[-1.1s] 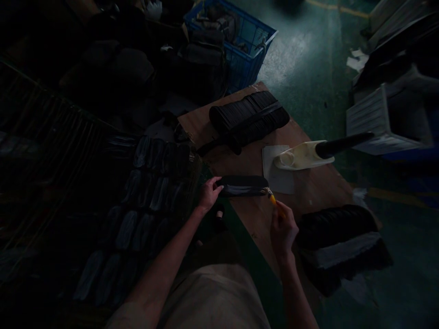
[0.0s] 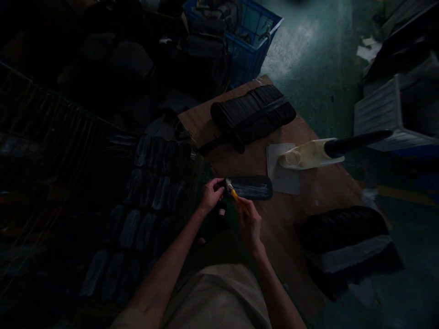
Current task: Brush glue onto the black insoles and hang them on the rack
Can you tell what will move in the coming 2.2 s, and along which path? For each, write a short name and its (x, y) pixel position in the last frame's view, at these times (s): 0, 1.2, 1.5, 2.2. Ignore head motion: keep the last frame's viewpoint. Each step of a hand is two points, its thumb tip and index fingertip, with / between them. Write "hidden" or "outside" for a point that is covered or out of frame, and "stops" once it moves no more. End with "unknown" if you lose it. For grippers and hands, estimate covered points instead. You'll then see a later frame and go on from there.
yellow-handled glue brush: (235, 196) (246, 195) (268, 189) (257, 203)
right hand: (242, 206)/(238, 199) (251, 209)/(248, 200) (271, 202)/(270, 195) (258, 219)/(256, 211)

